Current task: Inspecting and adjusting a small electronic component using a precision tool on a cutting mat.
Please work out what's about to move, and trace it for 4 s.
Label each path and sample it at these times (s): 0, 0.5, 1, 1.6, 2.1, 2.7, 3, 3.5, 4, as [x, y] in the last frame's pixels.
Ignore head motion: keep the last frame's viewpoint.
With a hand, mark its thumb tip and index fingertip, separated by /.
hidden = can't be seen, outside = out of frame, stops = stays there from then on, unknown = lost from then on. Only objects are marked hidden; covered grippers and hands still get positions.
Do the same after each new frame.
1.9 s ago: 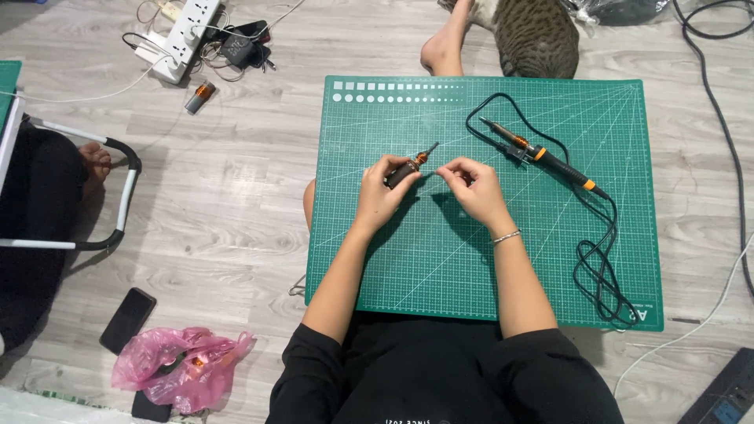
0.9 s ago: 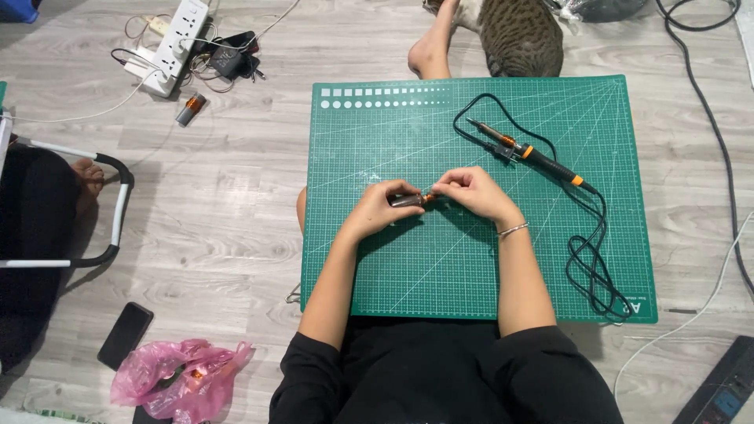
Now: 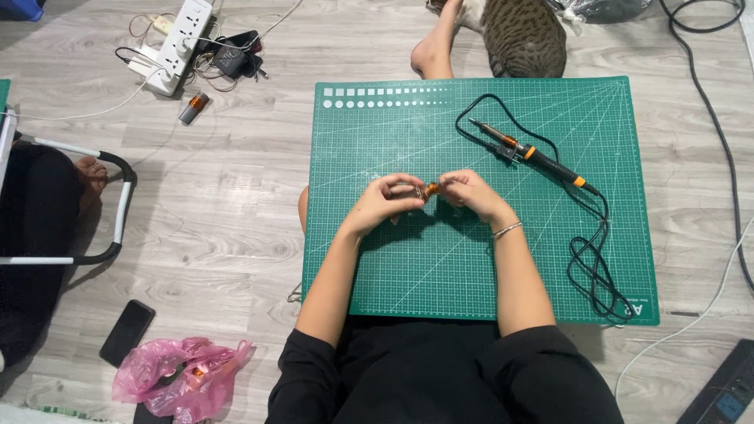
black and orange precision screwdriver: [417, 191] [420, 213] [400, 173] [425, 224] [409, 181] [421, 221] [414, 193] [416, 189] [425, 224]
left hand: [420, 204]/[419, 184] [430, 229]/[428, 211] [408, 180]/[402, 165] [428, 239]/[433, 217] [417, 194]/[414, 170] [425, 234]/[431, 215] [425, 205]/[426, 184] [415, 197]/[420, 177] [426, 237]/[434, 187]
right hand: [439, 186]/[439, 197] [428, 210]/[444, 216] [430, 190]/[430, 197] [441, 192]/[441, 205] [433, 196]/[433, 204] [435, 198]/[438, 210] [437, 193]/[437, 199] [434, 194]/[436, 204] [438, 203]/[444, 213]

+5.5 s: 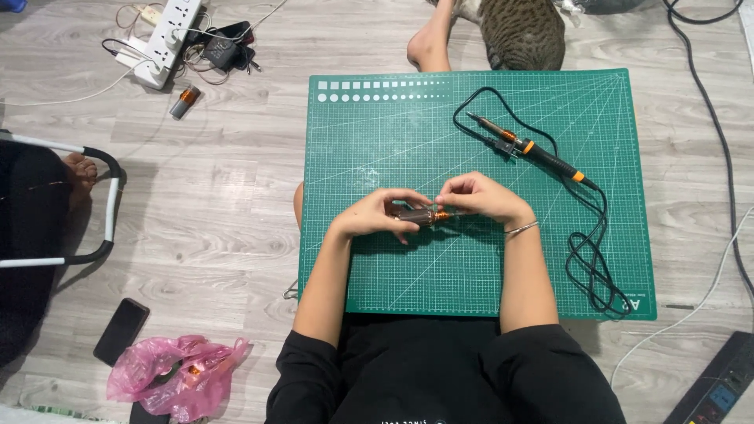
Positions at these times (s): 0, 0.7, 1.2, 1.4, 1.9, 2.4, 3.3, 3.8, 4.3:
black and orange precision screwdriver: [422, 216] [417, 191] [408, 188] [406, 185] [412, 204] [417, 198] [397, 177] stops
left hand: [415, 231]/[429, 203] [418, 193]/[424, 176] [406, 173]/[417, 164] [404, 174]/[414, 163] [411, 203]/[421, 192] [423, 213]/[422, 186] [397, 169]/[399, 159] stops
right hand: [439, 198]/[444, 207] [421, 179]/[425, 182] [425, 172]/[429, 177] [428, 176]/[429, 179] [428, 191]/[432, 198] [424, 196]/[432, 198] [413, 241]/[387, 224] unknown

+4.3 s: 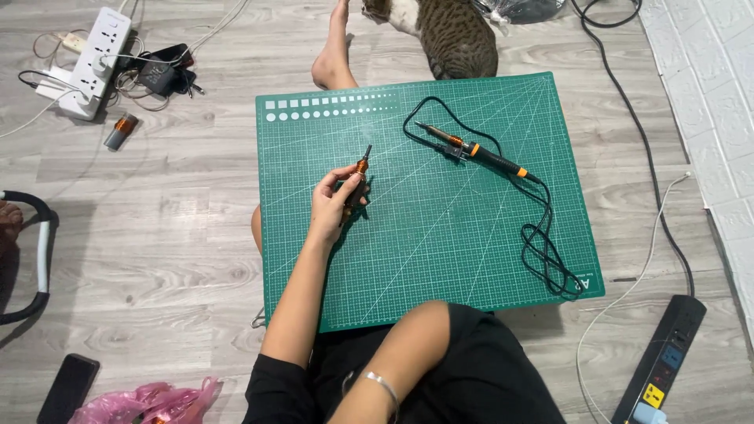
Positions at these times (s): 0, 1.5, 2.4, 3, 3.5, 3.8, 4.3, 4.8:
black and orange precision screwdriver: [356, 184] [389, 212] [391, 204] [377, 201] [358, 188] [362, 181] [350, 173] [352, 177]
left hand: [358, 175]/[357, 166] [394, 223]/[395, 205] [398, 209]/[398, 197] [377, 188]/[381, 180] [351, 176]/[358, 167] [362, 179]/[362, 167] [348, 169]/[348, 157] [350, 170]/[350, 160]

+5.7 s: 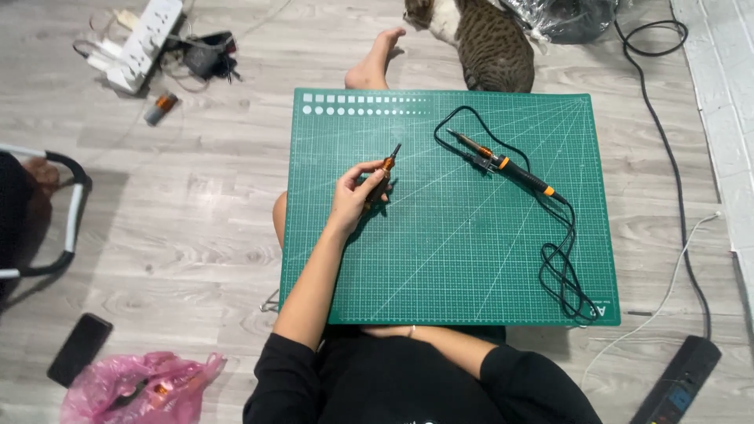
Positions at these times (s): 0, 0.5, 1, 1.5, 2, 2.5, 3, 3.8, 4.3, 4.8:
black and orange precision screwdriver: [382, 178] [386, 183] [393, 193] [394, 193] [393, 191] [392, 211] [404, 239] [402, 222] [398, 207] [395, 197]
left hand: [381, 173]/[384, 163] [390, 180]/[391, 168] [399, 197]/[400, 183] [402, 197]/[403, 183] [400, 194]/[400, 181] [393, 204]/[401, 195] [406, 248]/[411, 221] [411, 238]/[411, 207] [408, 217]/[407, 196] [404, 203]/[403, 184]
right hand: [325, 318]/[317, 310] [414, 194]/[434, 158] [408, 197]/[410, 195] [412, 197]/[415, 197] [416, 196]/[416, 203] [418, 205]/[413, 216] [421, 230]/[424, 238] [417, 214]/[425, 218] [413, 203]/[416, 201] [416, 200]/[415, 197]

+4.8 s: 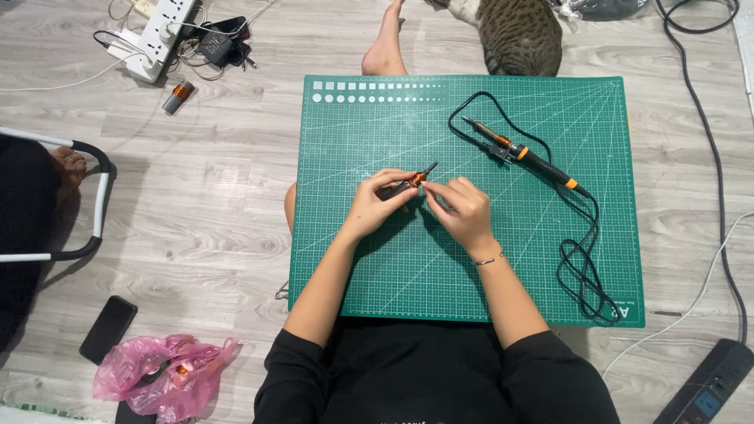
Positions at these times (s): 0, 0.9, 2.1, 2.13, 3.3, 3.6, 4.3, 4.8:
black and orange precision screwdriver: [405, 185] [405, 203] [404, 199] [404, 198] [419, 221] [411, 196] [414, 193] [416, 213]
left hand: [415, 191]/[414, 172] [406, 204]/[416, 190] [405, 214]/[404, 190] [405, 211]/[404, 187] [416, 230]/[423, 214] [416, 206]/[416, 187] [403, 193]/[412, 180] [415, 224]/[420, 206]
right hand: [427, 188]/[425, 186] [424, 203]/[427, 200] [423, 201]/[424, 197] [421, 199]/[424, 195] [441, 213]/[439, 216] [439, 199]/[438, 198] [436, 194]/[434, 189] [438, 207]/[434, 202]

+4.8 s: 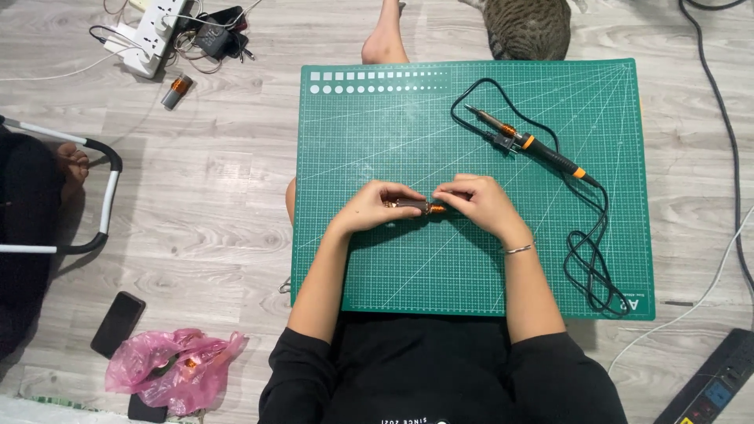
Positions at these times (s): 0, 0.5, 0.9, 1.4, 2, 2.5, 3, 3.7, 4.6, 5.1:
black and orange precision screwdriver: [418, 206] [411, 169] [421, 182] [426, 192] [415, 168] [429, 216] [426, 219] [415, 175] [431, 200] [413, 168]
left hand: [416, 217]/[422, 199] [414, 177]/[409, 159] [415, 185]/[419, 167] [425, 204]/[427, 183] [410, 173]/[410, 154] [424, 219]/[435, 203] [416, 223]/[429, 205] [416, 185]/[412, 164] [416, 209]/[430, 185] [400, 170]/[409, 148]
right hand: [440, 199]/[436, 195] [438, 177]/[437, 176] [444, 182]/[440, 177] [447, 184]/[446, 183] [438, 171]/[437, 169] [463, 205]/[464, 208] [452, 202]/[458, 208] [438, 180]/[440, 179] [453, 186]/[453, 194] [439, 173]/[441, 179]

